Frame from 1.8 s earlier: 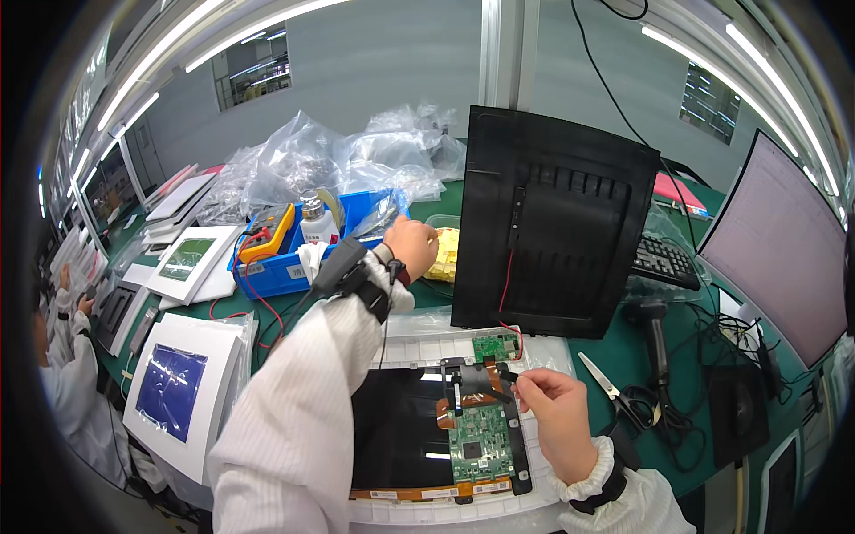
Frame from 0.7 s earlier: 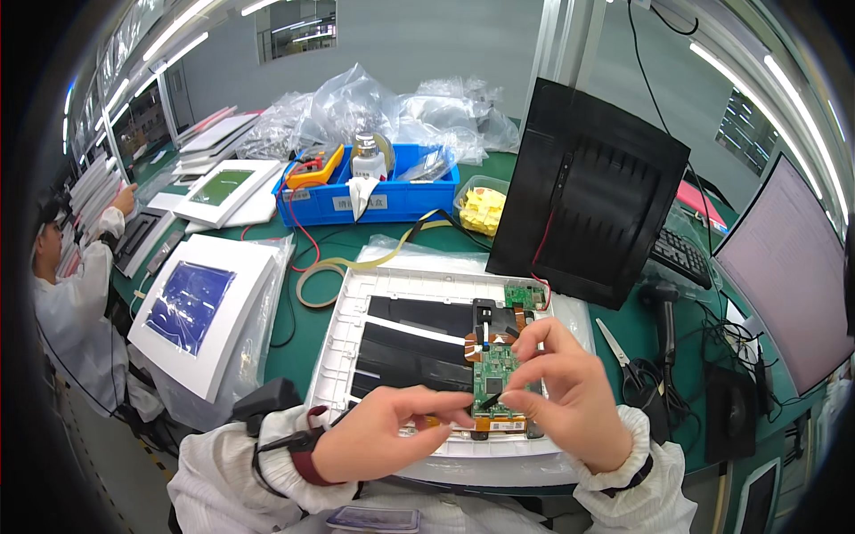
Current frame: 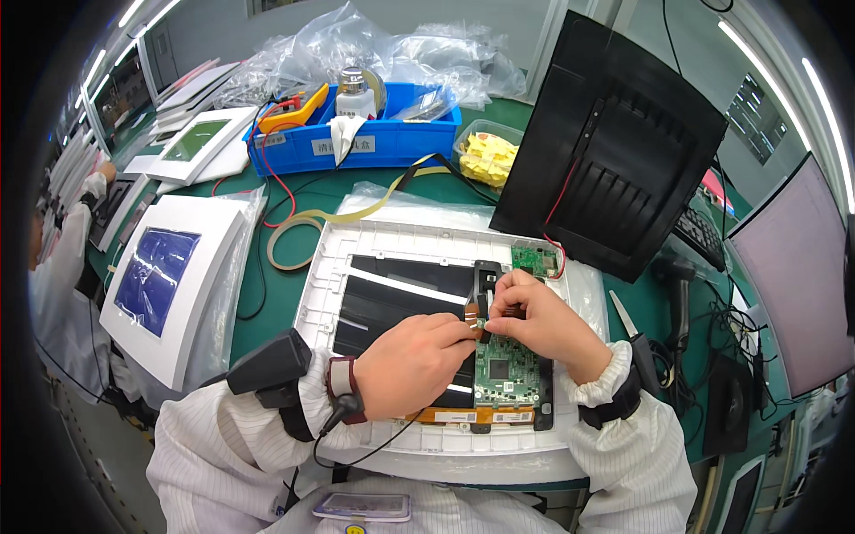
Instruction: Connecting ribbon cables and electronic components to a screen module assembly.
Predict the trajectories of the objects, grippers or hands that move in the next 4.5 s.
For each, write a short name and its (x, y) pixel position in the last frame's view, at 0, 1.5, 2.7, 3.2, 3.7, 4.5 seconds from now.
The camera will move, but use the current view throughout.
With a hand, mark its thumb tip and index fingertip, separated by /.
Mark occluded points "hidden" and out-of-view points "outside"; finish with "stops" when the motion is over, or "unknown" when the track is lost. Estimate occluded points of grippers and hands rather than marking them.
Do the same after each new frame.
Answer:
long black tape strip: (438, 158) (438, 158) (438, 158) hidden hidden (397, 157)
left hand: (452, 368)/(472, 350) (460, 378)/(481, 342) (90, 208)/(98, 184) (104, 120)/(98, 124) (325, 155)/(316, 147) (370, 168)/(368, 168)
right hand: (487, 330)/(495, 324) (487, 325)/(498, 314) (510, 352)/(480, 337) (506, 319)/(490, 318) unknown

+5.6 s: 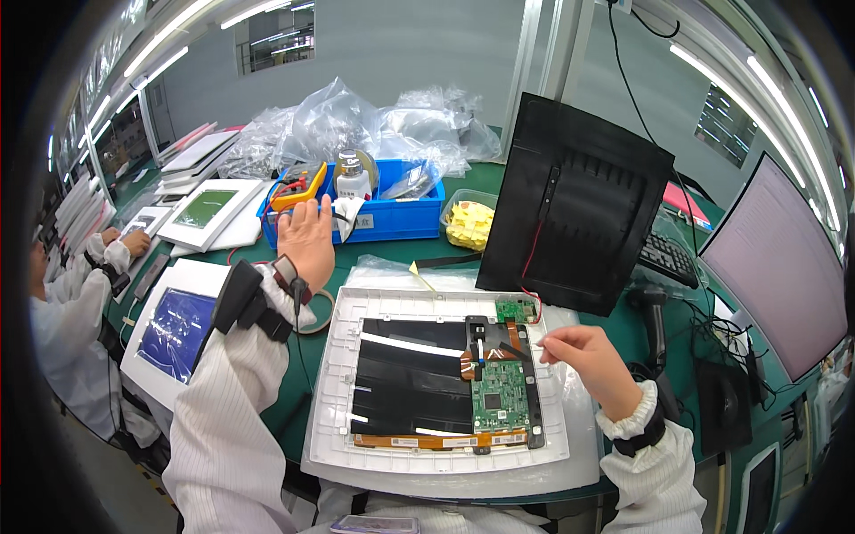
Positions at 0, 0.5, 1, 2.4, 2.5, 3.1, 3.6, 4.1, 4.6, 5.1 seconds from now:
long black tape strip: (445, 262) (432, 263) (444, 381) (469, 425) (469, 424) (475, 430) (474, 424) stops
left hand: (333, 230)/(333, 205) (427, 264)/(419, 260) (447, 386)/(441, 386) (474, 426)/(468, 427) (473, 425)/(466, 427) (475, 434)/(471, 434) (472, 425)/(463, 429) (467, 425)/(459, 425) stops
right hand: (550, 344)/(540, 348) (623, 356)/(615, 359) (543, 387)/(537, 370) (523, 415)/(530, 417) stops

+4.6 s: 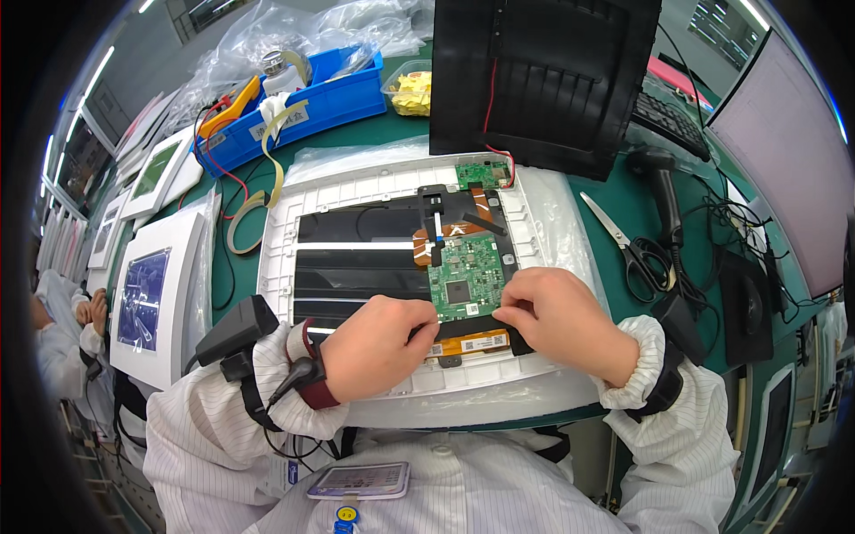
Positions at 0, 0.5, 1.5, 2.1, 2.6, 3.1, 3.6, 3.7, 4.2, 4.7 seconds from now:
black-handled scissors: (627, 244) (627, 244) (628, 253) (682, 243) (556, 384) (512, 395) (525, 390) (531, 388) (585, 352) (603, 333)
long black tape strip: (433, 331) (431, 332) (411, 331) (417, 325) (445, 336) (472, 348) (487, 335) (493, 332) (562, 275) (466, 337)
left hand: (433, 330)/(429, 332) (430, 331)/(426, 335) (401, 334)/(398, 334) (403, 331)/(405, 332) (432, 349)/(426, 347) (467, 356)/(454, 352) (485, 340)/(481, 338) (495, 338)/(487, 337) (583, 282)/(573, 286) (565, 236)/(552, 249)
right hand: (503, 315)/(511, 316) (501, 316)/(513, 313) (648, 283)/(651, 255) (664, 280)/(672, 251) (538, 417)/(547, 363) (516, 414)/(516, 371) (517, 409)/(524, 368) (518, 409)/(528, 367) (547, 388)/(564, 352) (578, 372)/(576, 339)

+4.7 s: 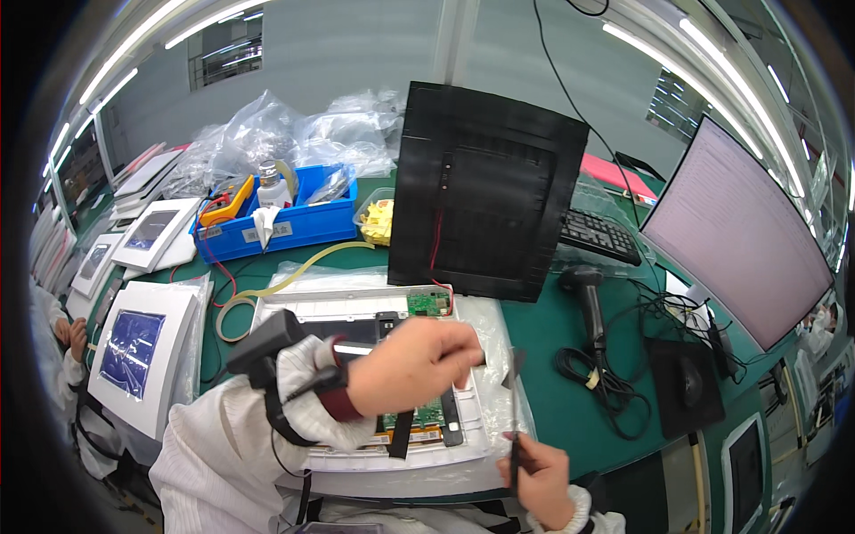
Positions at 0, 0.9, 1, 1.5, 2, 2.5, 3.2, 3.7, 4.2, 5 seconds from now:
black-handled scissors: (514, 427) (557, 361) (539, 355) stops
long black tape strip: (403, 427) (345, 237) (350, 233) (339, 237) stops
short black tape strip: hidden (516, 371) (516, 371) (513, 366) (464, 390) (394, 408) (394, 379) (386, 402) (377, 390) (378, 385)
left hand: (476, 360)/(468, 368) (341, 234)/(350, 203) (337, 236)/(346, 202) (296, 324)/(308, 296) (260, 456)/(260, 444) (369, 411)/(372, 406) (373, 411)/(366, 406) (379, 418)/(382, 406) stops
right hand: (507, 460)/(503, 434) (561, 377)/(568, 370) (537, 374)/(539, 366) (519, 373)/(521, 369) (461, 386)/(454, 381) (401, 403)/(392, 407) (416, 400)/(416, 385) (396, 425)/(386, 400) (397, 427)/(388, 406) (396, 428)/(388, 409)

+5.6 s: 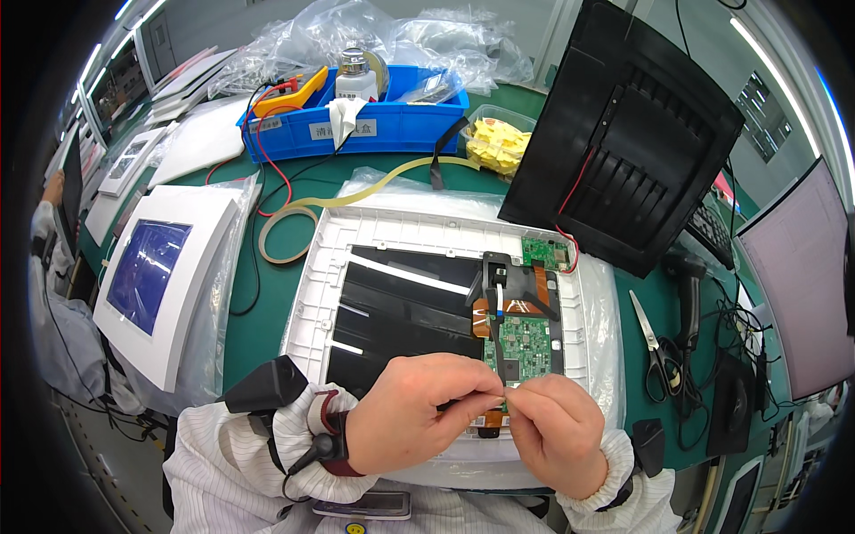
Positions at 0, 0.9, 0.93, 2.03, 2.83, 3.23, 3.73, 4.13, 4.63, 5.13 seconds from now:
short black tape strip: (500, 356) (500, 356) (500, 356) (476, 350) (654, 320) (618, 323) (592, 324) (531, 353) (539, 409) (561, 424)
left hand: (486, 402)/(492, 392) (485, 398)/(496, 383) (485, 398)/(496, 383) (484, 397)/(492, 385) (433, 181)/(430, 184) (481, 120)/(484, 120) (537, 242)/(536, 243) (514, 376)/(526, 341) (485, 441)/(517, 396) (465, 377)/(483, 333)
right hand: (508, 413)/(509, 392) (506, 407)/(508, 386) (506, 407)/(508, 386) (503, 404)/(505, 379) (677, 320)/(666, 315) (637, 317)/(623, 313) (600, 322)/(589, 318) (552, 394)/(551, 367) (593, 410)/(581, 400) (603, 446)/(617, 435)

